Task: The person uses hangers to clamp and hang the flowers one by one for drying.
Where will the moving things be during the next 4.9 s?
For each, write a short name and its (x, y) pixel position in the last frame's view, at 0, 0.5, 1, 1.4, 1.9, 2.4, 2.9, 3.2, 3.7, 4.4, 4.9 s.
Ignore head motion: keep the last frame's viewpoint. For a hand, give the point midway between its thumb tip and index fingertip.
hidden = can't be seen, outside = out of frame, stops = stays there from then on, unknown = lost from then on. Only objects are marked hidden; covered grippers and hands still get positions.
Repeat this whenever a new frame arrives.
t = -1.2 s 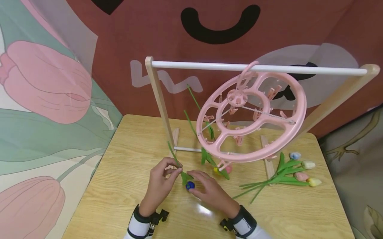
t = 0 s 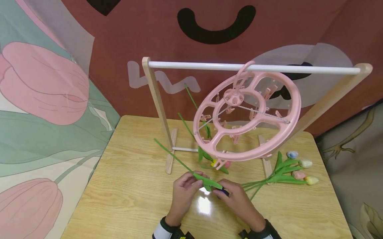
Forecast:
pink round clip hanger: (246, 116) (246, 116) (246, 116) (247, 116) (243, 115) (240, 115) (237, 114) (235, 115) (235, 114) (238, 114) (243, 115)
dark blue tulip: (196, 175) (197, 174) (203, 180) (204, 178) (203, 176) (203, 170) (201, 162) (202, 161) (203, 158) (210, 155) (216, 155)
left hand: (204, 179) (207, 179) (213, 184) (215, 184) (215, 180) (213, 174) (211, 168) (210, 166) (210, 166) (208, 164) (212, 166)
right hand: (214, 191) (243, 180) (266, 152) (260, 149) (255, 155) (241, 164) (224, 164) (219, 161) (218, 160) (227, 169) (247, 176)

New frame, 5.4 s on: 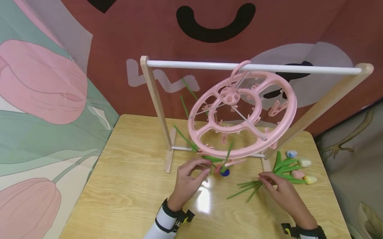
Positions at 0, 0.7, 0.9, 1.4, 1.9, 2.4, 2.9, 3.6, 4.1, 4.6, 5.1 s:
pale pink tulip: (279, 177) (279, 177) (279, 177) (279, 177) (279, 177) (267, 180) (270, 182) (270, 182) (251, 185) (244, 184) (238, 179)
left hand: (211, 167) (218, 179) (222, 186) (235, 191) (241, 192) (242, 185) (236, 188) (222, 181) (212, 181) (210, 177) (223, 186)
right hand: (262, 178) (271, 180) (275, 179) (273, 181) (267, 181) (267, 180) (259, 179) (269, 179) (263, 183) (260, 191) (255, 187)

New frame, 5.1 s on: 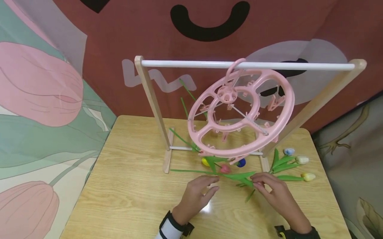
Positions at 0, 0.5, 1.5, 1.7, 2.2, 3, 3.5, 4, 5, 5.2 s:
pink round clip hanger: (240, 112) (240, 112) (240, 112) (241, 112) (231, 112) (220, 114) (220, 114) (223, 113) (225, 113) (227, 114)
pale pink tulip: (226, 175) (214, 174) (210, 177) (211, 177) (211, 176) (208, 171) (207, 165) (208, 163) stops
left hand: (221, 185) (228, 178) (225, 185) (225, 184) (225, 184) (217, 175) (217, 171) (219, 170) (197, 151) (199, 145)
right hand: (254, 185) (238, 186) (276, 123) (274, 122) (262, 138) (240, 158) (230, 163) stops

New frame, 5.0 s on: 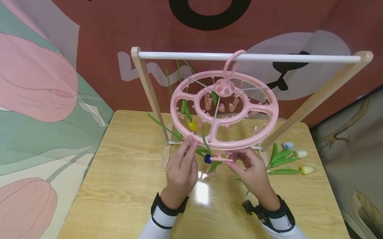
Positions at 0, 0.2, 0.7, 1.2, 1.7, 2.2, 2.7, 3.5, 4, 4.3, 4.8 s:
pale pink tulip: (211, 155) (209, 157) (211, 155) (199, 145) stops
light blue tulip: (272, 163) (272, 163) (272, 163) (272, 163) (272, 163) (272, 163) (272, 163) (278, 159) (275, 161) (273, 166) (266, 168)
left hand: (196, 147) (199, 141) (189, 130) (177, 123) (179, 118) (178, 117) (177, 133) (188, 172) (218, 180) (227, 173) (226, 176)
right hand: (230, 157) (229, 158) (227, 157) (234, 163) (249, 167) (272, 167) (268, 170) (267, 166) (259, 166) (252, 170) (244, 173)

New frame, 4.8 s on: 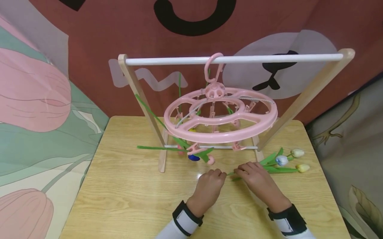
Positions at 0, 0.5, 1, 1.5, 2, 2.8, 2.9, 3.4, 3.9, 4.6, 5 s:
pink round clip hanger: (220, 114) (220, 114) (220, 114) (220, 114) (220, 114) (220, 114) (219, 114) (219, 114) (214, 114) stops
light blue tulip: (251, 169) (243, 172) (236, 171) (229, 178) (213, 187) (209, 181) (208, 179) (216, 168) (214, 159) (212, 156) (212, 156)
left hand: (222, 177) (209, 174) (203, 171) (223, 197) (227, 187) (221, 180) (222, 179) (231, 173) (230, 163) (230, 159) (229, 160)
right hand: (241, 173) (251, 170) (256, 171) (252, 177) (236, 189) (248, 151) (247, 148) (238, 142) (235, 153) (235, 156) (266, 127)

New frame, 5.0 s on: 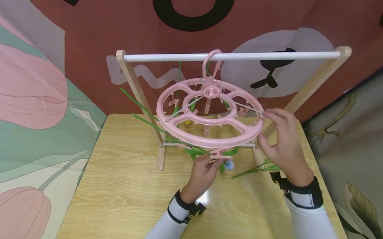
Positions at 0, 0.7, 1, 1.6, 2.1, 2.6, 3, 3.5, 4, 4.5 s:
pink round clip hanger: (210, 112) (217, 115) (222, 115) (209, 115) (210, 113) stops
light blue tulip: (210, 153) (198, 153) (189, 147) (179, 140) (177, 141) (181, 150) (189, 149) stops
white tulip: (265, 163) (265, 163) (265, 163) (265, 163) (265, 163) (265, 163) (265, 163) (271, 156) (270, 154) (264, 162)
left hand: (227, 158) (217, 158) (207, 153) (195, 143) (194, 144) (199, 149) (204, 162) (215, 180) (224, 177) (227, 172)
right hand: (263, 124) (265, 132) (259, 143) (247, 145) (266, 139) (277, 151) (263, 163) (257, 167) (256, 162) (239, 169)

